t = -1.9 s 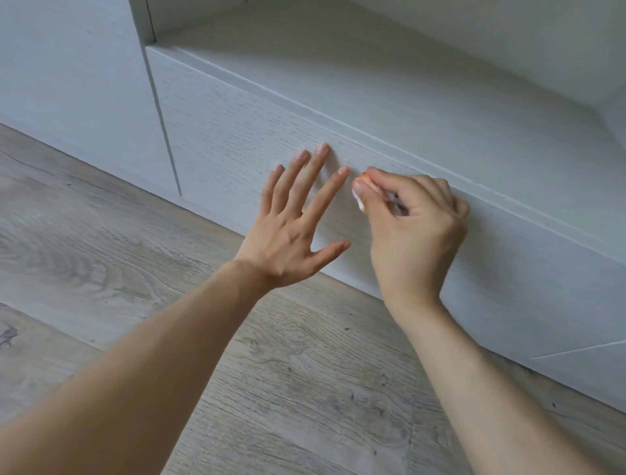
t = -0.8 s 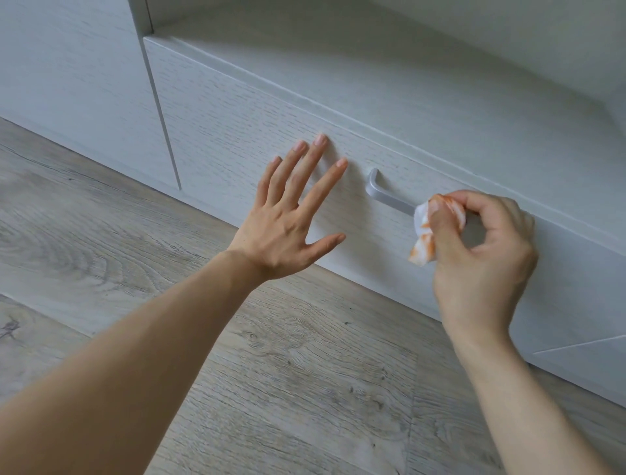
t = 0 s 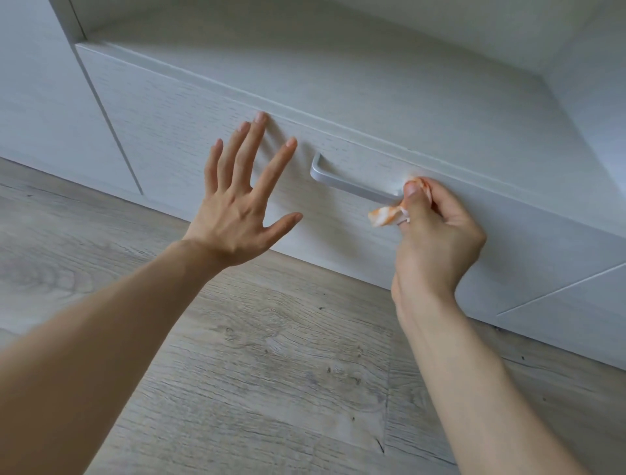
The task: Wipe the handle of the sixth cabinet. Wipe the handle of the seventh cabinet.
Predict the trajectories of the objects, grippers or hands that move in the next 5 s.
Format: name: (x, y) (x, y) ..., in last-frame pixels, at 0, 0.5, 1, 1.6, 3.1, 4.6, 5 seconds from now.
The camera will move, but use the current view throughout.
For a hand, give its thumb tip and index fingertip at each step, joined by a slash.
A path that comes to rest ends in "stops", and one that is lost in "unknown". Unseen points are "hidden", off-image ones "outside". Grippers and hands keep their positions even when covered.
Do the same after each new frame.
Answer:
orange-stained white wet wipe: (401, 206) (321, 181) (275, 110) hidden outside outside outside
left hand: (303, 206)/(290, 135) (284, 207)/(270, 130) (160, 206)/(156, 133) unknown
right hand: (411, 184)/(406, 179) (331, 164)/(329, 152) (261, 93)/(254, 85) unknown

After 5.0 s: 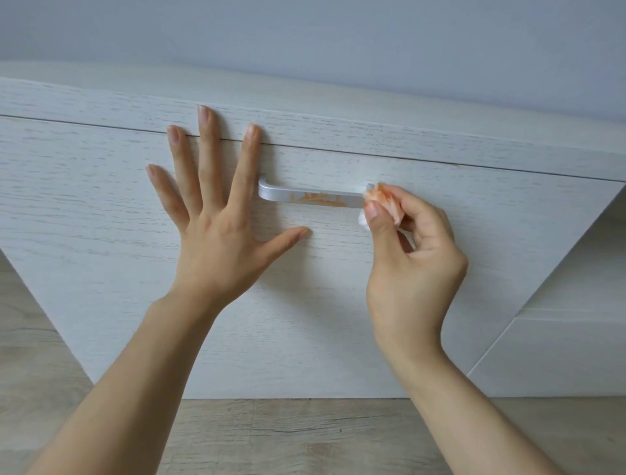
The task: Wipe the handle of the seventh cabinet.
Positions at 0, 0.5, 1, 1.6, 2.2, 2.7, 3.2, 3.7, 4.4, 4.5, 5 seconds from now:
orange-stained white wet wipe: (381, 206) (383, 197) (368, 206) (362, 207) (367, 200) (376, 201) (370, 199) (366, 203) (311, 209) (333, 205) (312, 202)
left hand: (313, 215)/(245, 119) (312, 215)/(243, 119) (312, 215)/(245, 121) (312, 214)/(245, 120) (312, 214)/(244, 121) (312, 214)/(245, 122) (312, 213)/(242, 121) (312, 213)/(243, 122) (310, 212)/(245, 123) (306, 217)/(244, 126) (300, 220)/(246, 130)
right hand: (376, 200)/(387, 183) (385, 188)/(382, 175) (364, 197)/(376, 178) (361, 199)/(366, 183) (362, 188)/(380, 164) (379, 197)/(392, 171) (369, 196)/(379, 170) (367, 199)/(386, 170) (319, 204)/(324, 178) (340, 199)/(352, 174) (319, 194)/(319, 179)

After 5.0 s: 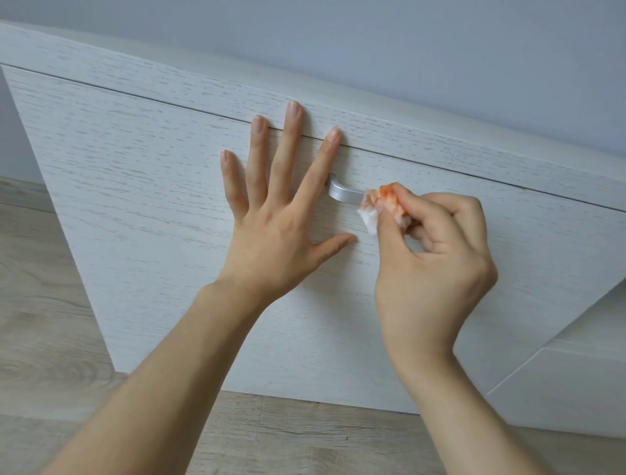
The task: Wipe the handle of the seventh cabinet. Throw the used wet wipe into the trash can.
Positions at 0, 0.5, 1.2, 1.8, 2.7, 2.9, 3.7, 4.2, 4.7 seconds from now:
orange-stained white wet wipe: (381, 208) (369, 210) (354, 209) (329, 181) (458, 208) (447, 209) (391, 154) outside hidden
left hand: (356, 223)/(322, 128) (345, 227)/(316, 134) (344, 227)/(302, 128) (330, 194)/(276, 121) (345, 226)/(284, 124) (344, 227)/(284, 123) (312, 210)/(267, 84) outside unknown
right hand: (390, 201)/(394, 186) (378, 205)/(380, 191) (367, 204)/(370, 190) (329, 169)/(327, 169) (460, 195)/(461, 187) (451, 196)/(446, 187) (378, 142)/(382, 130) outside unknown

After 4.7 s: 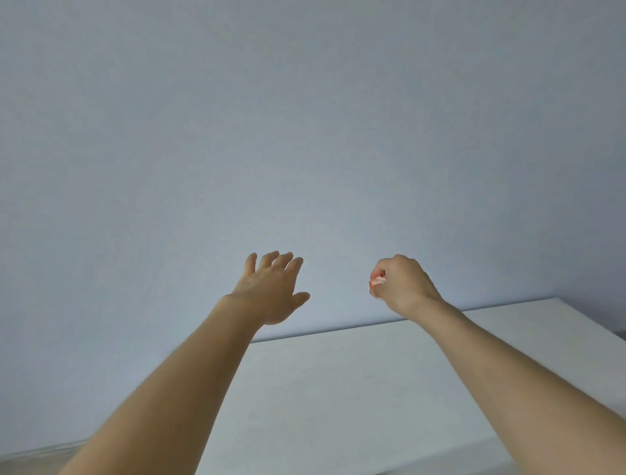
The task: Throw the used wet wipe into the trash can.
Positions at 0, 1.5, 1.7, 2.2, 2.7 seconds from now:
orange-stained white wet wipe: (377, 284) outside outside outside outside
left hand: (308, 285)/(300, 249) outside outside outside outside
right hand: (378, 283)/(372, 281) outside outside outside outside

